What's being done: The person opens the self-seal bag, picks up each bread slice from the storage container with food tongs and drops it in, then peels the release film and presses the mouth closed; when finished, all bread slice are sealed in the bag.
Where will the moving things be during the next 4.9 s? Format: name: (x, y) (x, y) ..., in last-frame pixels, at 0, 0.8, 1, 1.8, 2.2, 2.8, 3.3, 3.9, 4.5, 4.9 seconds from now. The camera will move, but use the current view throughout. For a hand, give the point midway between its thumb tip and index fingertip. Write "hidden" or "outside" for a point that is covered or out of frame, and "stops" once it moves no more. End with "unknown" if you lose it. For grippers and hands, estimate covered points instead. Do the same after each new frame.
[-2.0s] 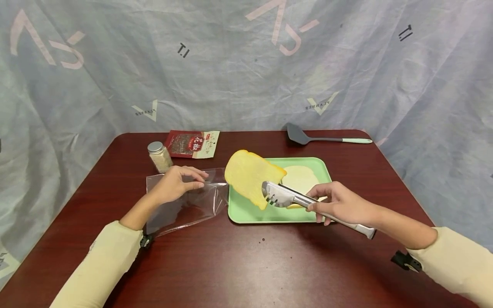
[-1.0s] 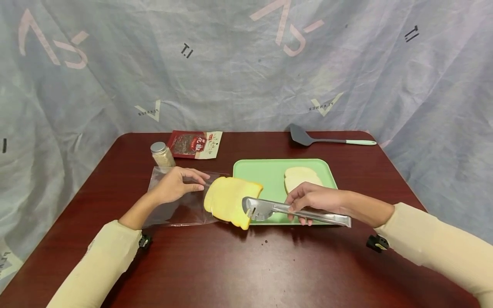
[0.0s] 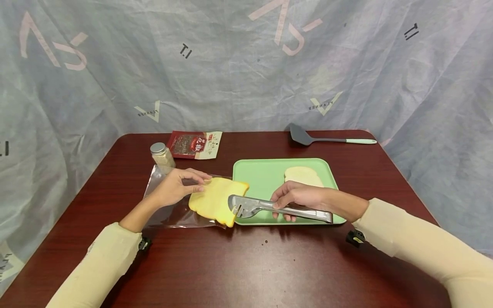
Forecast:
metal food tongs: (279, 210) (266, 206) (266, 207) stops
yellow bread slice: (218, 200) (209, 199) (208, 201) (207, 202) (206, 206) (204, 204) (207, 202) (207, 200) (205, 205) (206, 204)
left hand: (208, 188) (211, 188) (212, 190) stops
right hand: (275, 211) (263, 208) (262, 210) (262, 213) (262, 214) (259, 211) (262, 210) (260, 210) stops

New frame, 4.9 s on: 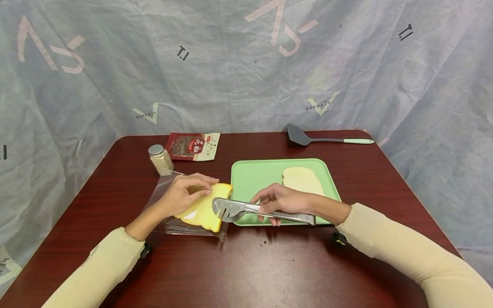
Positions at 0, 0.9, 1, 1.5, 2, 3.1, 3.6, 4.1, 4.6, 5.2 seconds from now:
metal food tongs: (263, 210) (264, 211) (264, 211) (264, 211) (263, 213) (260, 214) (260, 216) (257, 219) (254, 222) (251, 221)
clear self-seal plastic bag: (181, 205) (180, 207) (180, 206) (182, 205) (181, 203) (188, 205) (188, 207) (189, 203) stops
left hand: (214, 192) (217, 194) (217, 194) (217, 190) (217, 189) (204, 204) (206, 211) (206, 206) stops
right hand: (256, 211) (255, 209) (255, 210) (256, 211) (254, 210) (250, 211) (250, 212) (246, 214) (244, 216) (242, 216)

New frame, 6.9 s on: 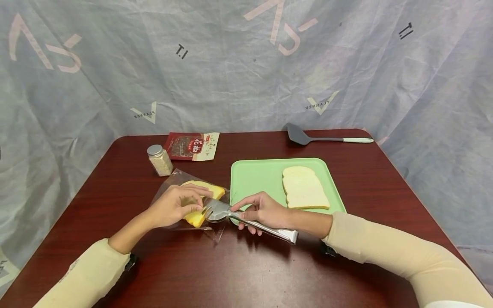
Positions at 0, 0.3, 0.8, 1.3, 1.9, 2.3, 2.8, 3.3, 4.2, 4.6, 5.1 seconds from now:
metal food tongs: (250, 222) (251, 219) (253, 217) (251, 219) (251, 218) (249, 216) (265, 210) (294, 192) (311, 189) (335, 191) (371, 190)
yellow bread slice: (199, 201) (199, 201) (200, 203) (197, 207) (196, 208) (195, 208) (196, 199) (203, 192) (209, 195) (207, 195) (206, 191)
clear self-seal plastic bag: (190, 203) (190, 204) (192, 209) (192, 210) (192, 209) (191, 209) (191, 203) (198, 196) stops
left hand: (206, 209) (206, 207) (210, 201) (211, 201) (211, 198) (212, 197) (205, 181) (212, 173) (228, 178) (224, 177) (217, 171)
right hand: (237, 215) (239, 213) (241, 213) (240, 214) (238, 214) (238, 212) (255, 208) (285, 189) (303, 184) (328, 187) (360, 187)

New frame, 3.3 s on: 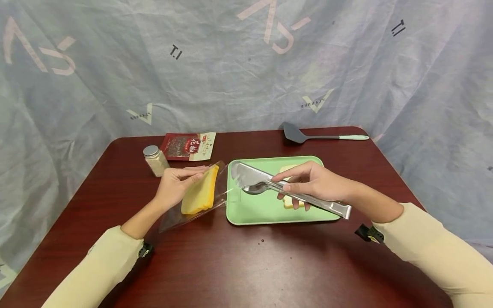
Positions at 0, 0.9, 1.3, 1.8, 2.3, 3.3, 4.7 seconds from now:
metal food tongs: (289, 190) (306, 186) (330, 188) (366, 186) (372, 181) (324, 193) (310, 203)
white bread slice: (300, 186) (300, 186) (300, 186) (300, 186) (300, 186) (261, 191) (246, 197)
left hand: (208, 173) (224, 177) (220, 176) (213, 171) (214, 174) (213, 174) (203, 173)
right hand: (280, 187) (298, 181) (323, 184) (355, 184) (360, 175) (318, 187) (302, 198)

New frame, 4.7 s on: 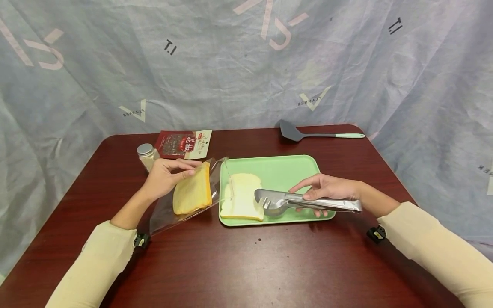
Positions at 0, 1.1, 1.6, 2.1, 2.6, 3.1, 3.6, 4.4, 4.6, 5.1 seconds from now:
metal food tongs: (307, 202) (313, 203) (321, 204) (306, 232) (339, 188) (317, 188) (310, 195) (336, 198) stops
white bread slice: (243, 197) (253, 183) (270, 170) (256, 195) (256, 195) (248, 200) (247, 200) (261, 187) (259, 187) (254, 187)
left hand: (199, 172) (201, 172) (201, 174) (200, 175) (198, 175) (196, 176) (198, 175) (207, 179) stops
right hand: (299, 197) (304, 196) (315, 194) (299, 222) (331, 180) (311, 184) (304, 191) (331, 192) stops

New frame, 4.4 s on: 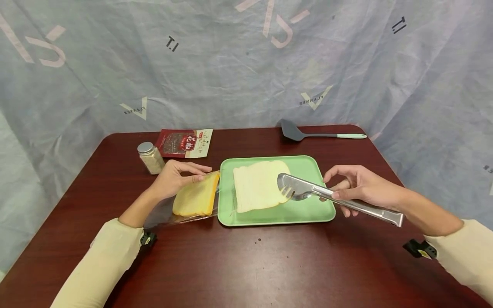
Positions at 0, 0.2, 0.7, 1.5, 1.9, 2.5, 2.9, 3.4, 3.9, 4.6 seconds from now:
metal food tongs: (337, 198) (339, 197) (336, 196) (321, 202) (316, 196) (306, 207) (304, 214) (302, 218) stops
white bread slice: (261, 186) (260, 185) (254, 186) (242, 196) (240, 194) (234, 189) (232, 191) (233, 196) stops
clear self-seal plastic bag: (188, 199) (188, 199) (187, 199) (186, 201) (184, 203) (183, 196) (182, 194) (178, 195) stops
left hand: (207, 177) (208, 177) (205, 178) (207, 179) (207, 183) (207, 176) (206, 174) (215, 183) (217, 199) (212, 200)
right hand: (332, 192) (335, 191) (332, 191) (320, 196) (314, 190) (309, 201) (305, 207) (301, 212) stops

